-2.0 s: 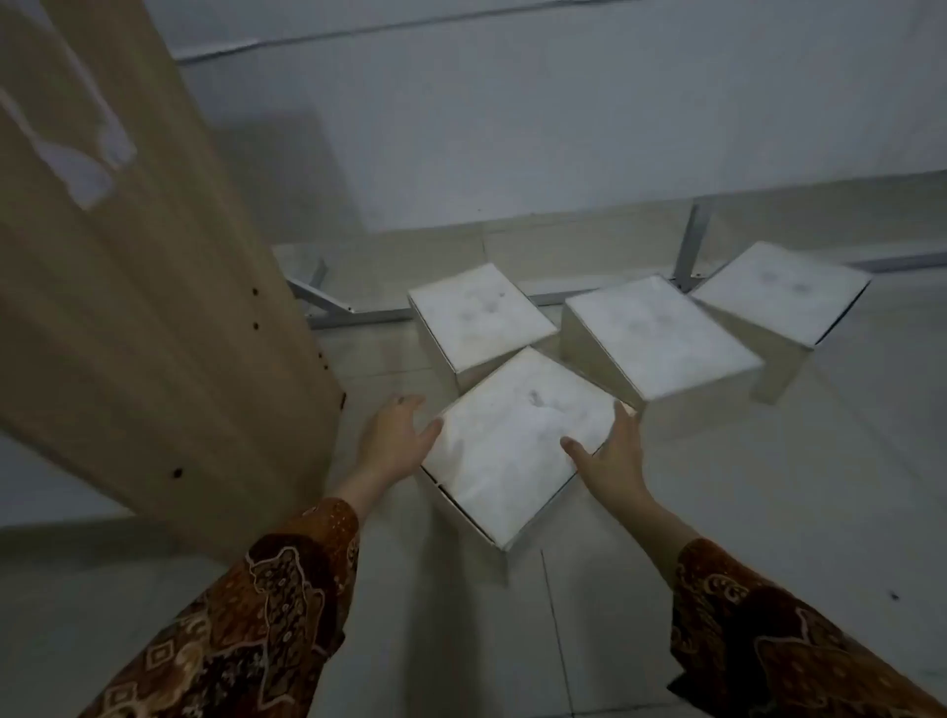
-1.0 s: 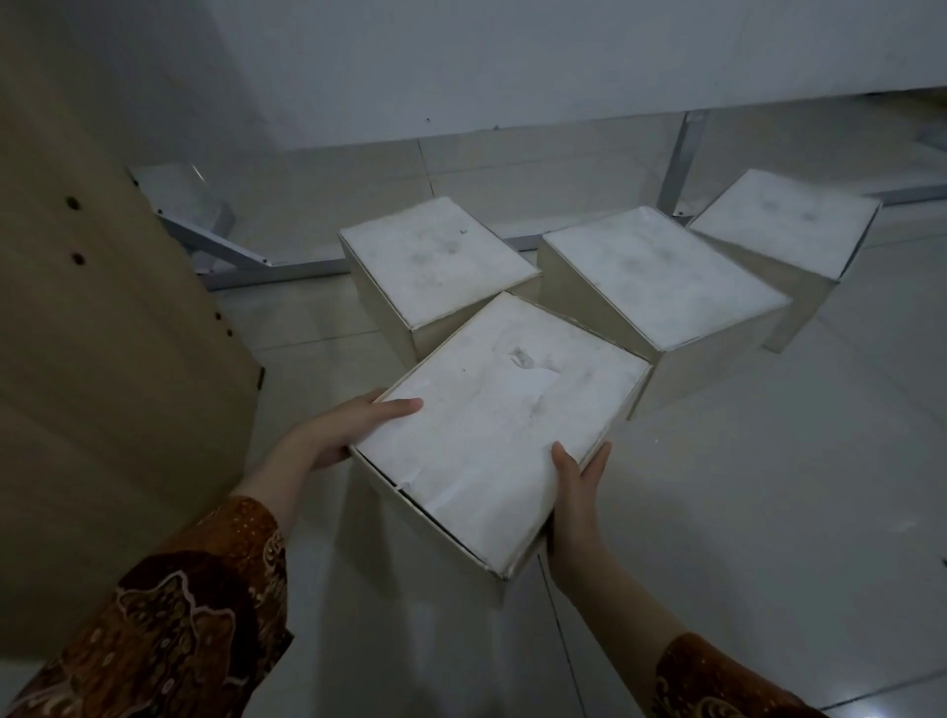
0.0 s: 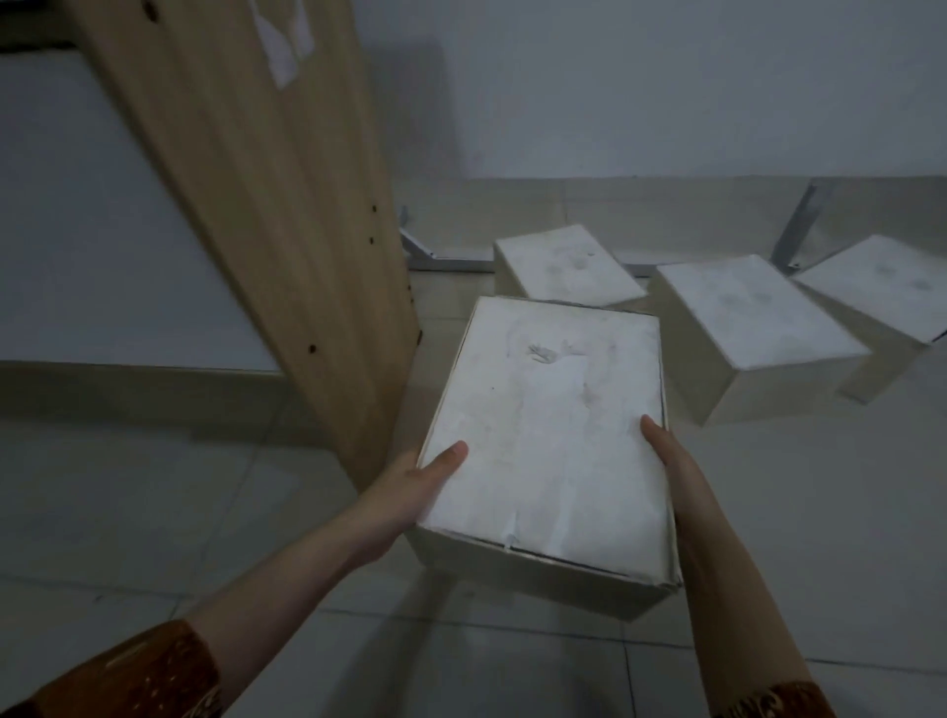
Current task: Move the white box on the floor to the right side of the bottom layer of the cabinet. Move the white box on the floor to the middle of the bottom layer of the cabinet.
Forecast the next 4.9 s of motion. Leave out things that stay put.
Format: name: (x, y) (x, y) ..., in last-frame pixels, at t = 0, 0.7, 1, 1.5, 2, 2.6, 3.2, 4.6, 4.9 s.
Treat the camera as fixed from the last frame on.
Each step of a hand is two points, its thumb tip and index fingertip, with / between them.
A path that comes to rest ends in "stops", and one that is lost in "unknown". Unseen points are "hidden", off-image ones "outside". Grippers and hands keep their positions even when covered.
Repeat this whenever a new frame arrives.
white cardboard box: (550, 452) (233, 703) (83, 690) (169, 517) (210, 515) (214, 501) (271, 434) (263, 440) (263, 440)
left hand: (464, 447)/(470, 435) (136, 688)/(169, 621) outside/(21, 656) (82, 537)/(110, 504) (136, 524)/(153, 491) (166, 571)/(168, 495) (231, 471)/(225, 418) (500, 347)/(492, 333) (529, 310)/(513, 310)
right hand: (637, 419)/(614, 407) (353, 658)/(357, 618) (194, 637)/(244, 578) (241, 478)/(279, 456) (270, 485)/(294, 449) (255, 577)/(250, 533) (319, 483)/(283, 436) (599, 346)/(617, 336) (632, 306)/(653, 297)

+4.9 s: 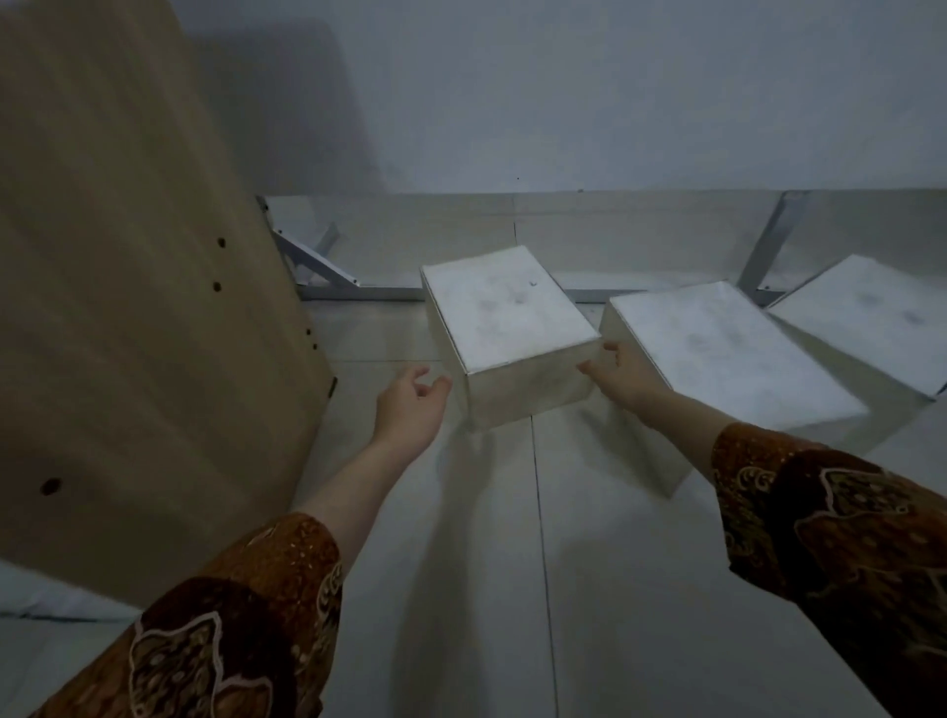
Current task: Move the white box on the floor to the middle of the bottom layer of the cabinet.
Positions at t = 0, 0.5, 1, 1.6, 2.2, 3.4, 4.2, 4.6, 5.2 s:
white cardboard box: (509, 329) (503, 338) (508, 353) (503, 390) (431, 613) outside outside outside outside
left hand: (443, 373)/(427, 368) (450, 331)/(424, 330) (473, 344)/(463, 342) (439, 386)/(429, 373) (287, 700)/(306, 598) outside outside outside outside
right hand: (577, 361)/(604, 345) (567, 318)/(599, 317) (553, 334)/(552, 341) (566, 357)/(554, 376) (475, 684)/(503, 610) outside outside outside outside

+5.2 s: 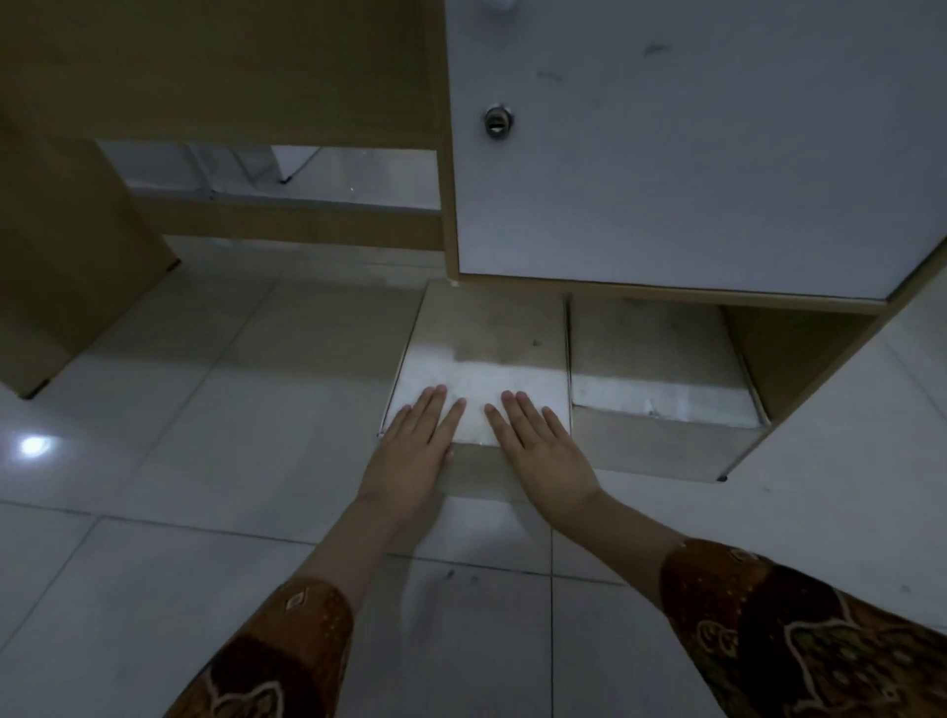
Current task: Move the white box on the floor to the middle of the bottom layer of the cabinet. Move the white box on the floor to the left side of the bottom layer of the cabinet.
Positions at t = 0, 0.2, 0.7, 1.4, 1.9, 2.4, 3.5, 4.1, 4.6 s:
white cardboard box: (481, 385) (484, 373) (483, 366) (491, 357) stops
white cardboard box: outside outside outside outside outside outside outside outside (922, 511)
left hand: (447, 437)/(457, 386) (452, 415)/(460, 367) (492, 445)/(495, 381) outside outside outside outside outside outside
right hand: (531, 452)/(492, 393) (529, 428)/(494, 373) (525, 463)/(519, 394) outside outside outside outside outside outside

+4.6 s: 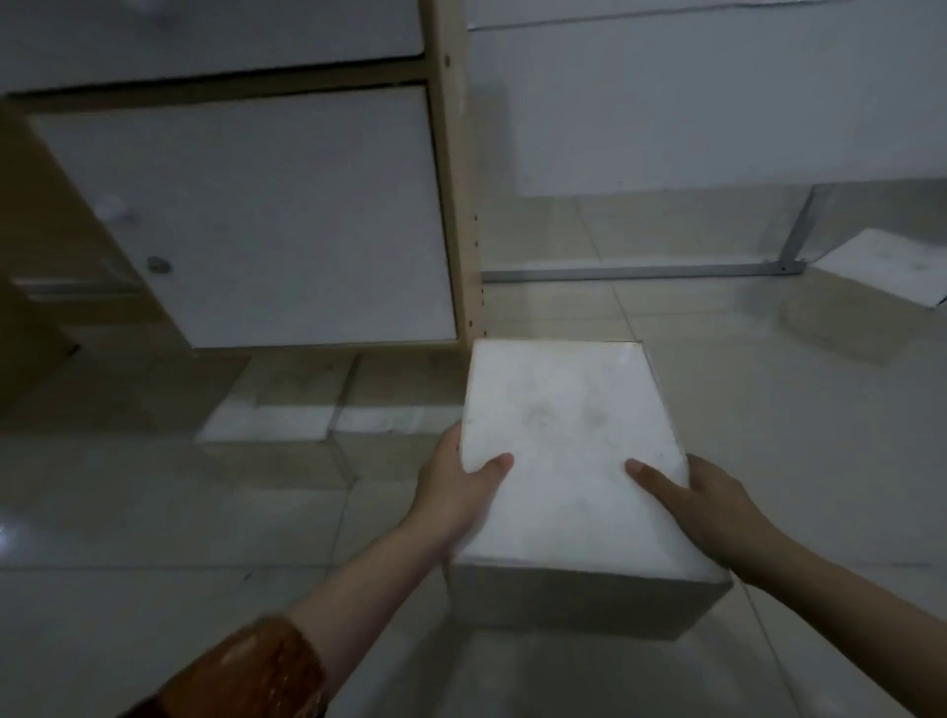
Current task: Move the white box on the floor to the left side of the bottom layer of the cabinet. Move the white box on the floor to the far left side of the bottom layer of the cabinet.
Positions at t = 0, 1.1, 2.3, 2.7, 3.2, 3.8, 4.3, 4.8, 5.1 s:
white cardboard box: (577, 481) (206, 539) (164, 493) (154, 486) (195, 435) (227, 395) (200, 397) (179, 394) (179, 394)
left hand: (511, 455)/(492, 432) outside/(34, 543) (56, 502)/(44, 490) (54, 590)/(69, 505) (108, 511)/(114, 441) (158, 448)/(159, 389) (152, 456)/(163, 415) (289, 425)/(308, 401) (485, 413)/(497, 392)
right hand: (631, 460)/(643, 458) (141, 550)/(204, 532) (126, 489)/(157, 449) (70, 582)/(80, 513) (121, 508)/(125, 464) (157, 442)/(164, 403) (177, 457)/(182, 411) (320, 432)/(340, 403) (520, 405)/(528, 397)

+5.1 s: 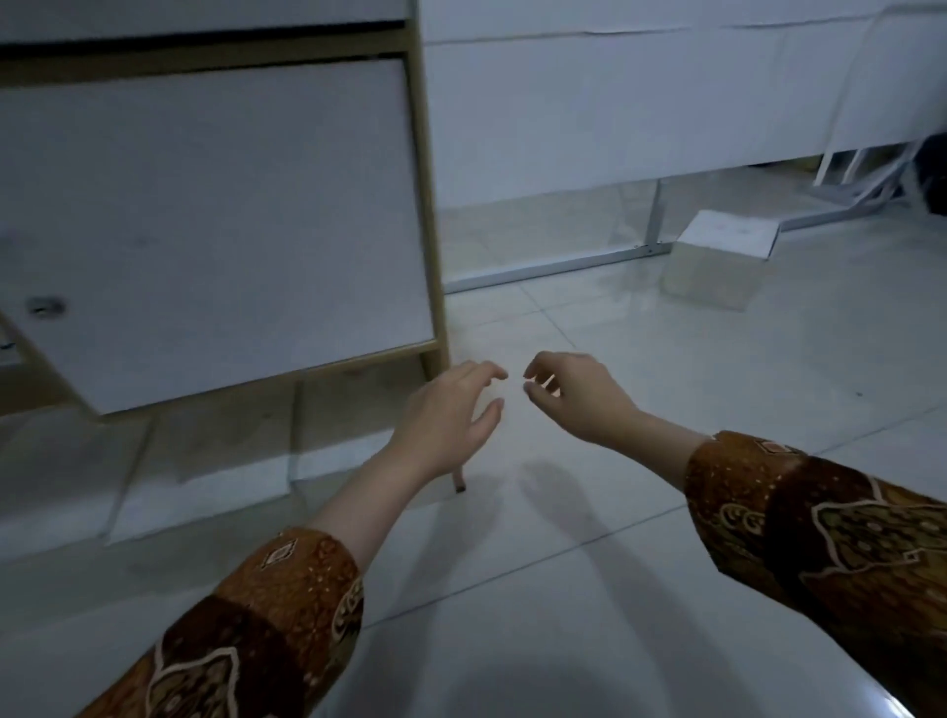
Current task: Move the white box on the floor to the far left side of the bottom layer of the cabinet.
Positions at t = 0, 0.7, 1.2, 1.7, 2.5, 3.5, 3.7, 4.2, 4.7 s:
white cardboard box: (722, 256) (722, 256) (722, 256) (722, 256) (706, 279) (692, 262) (688, 271) (630, 334) (634, 445)
left hand: (502, 395)/(504, 373) (672, 217)/(659, 193) (695, 205)/(685, 194) (693, 235)/(680, 230) (691, 247)/(661, 261) (681, 234)/(662, 235) (676, 244)/(654, 250) (609, 319)/(577, 328) (590, 431)/(552, 426)
right hand: (526, 382)/(527, 376) (717, 227)/(723, 216) (755, 209)/(765, 205) (762, 239)/(782, 249) (750, 255)/(761, 282) (743, 229)/(744, 239) (749, 228)/(754, 228) (699, 279)/(694, 282) (689, 410)/(704, 409)

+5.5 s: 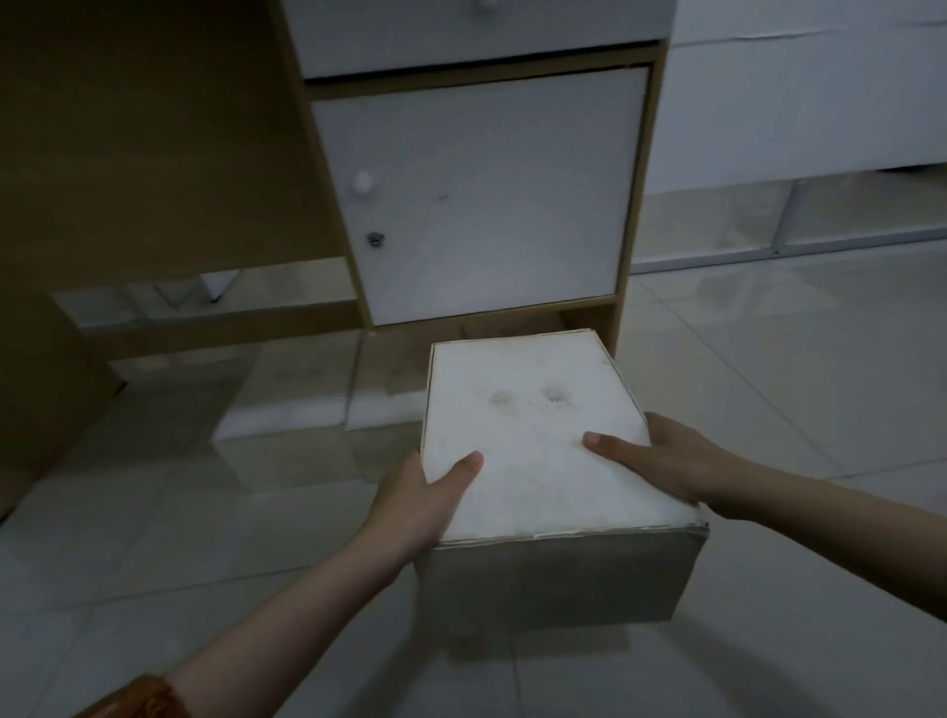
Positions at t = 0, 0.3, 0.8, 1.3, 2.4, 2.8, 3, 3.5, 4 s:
white cardboard box: (547, 471) (353, 492) (121, 504) (56, 498) (102, 481) (142, 436) (156, 421) stops
left hand: (476, 451)/(461, 455) (282, 475)/(278, 483) (29, 507)/(33, 507) outside (75, 545)/(94, 488) (127, 491)/(130, 433) (144, 469)/(142, 415) (148, 466)/(132, 425) (207, 473)/(209, 425)
right hand: (585, 422)/(595, 418) (397, 440)/(426, 433) (176, 453)/(226, 447) (110, 455)/(169, 447) (136, 556)/(150, 500) (164, 487)/(162, 440) (179, 465)/(172, 422) (232, 451)/(225, 405) (314, 462)/(360, 410)

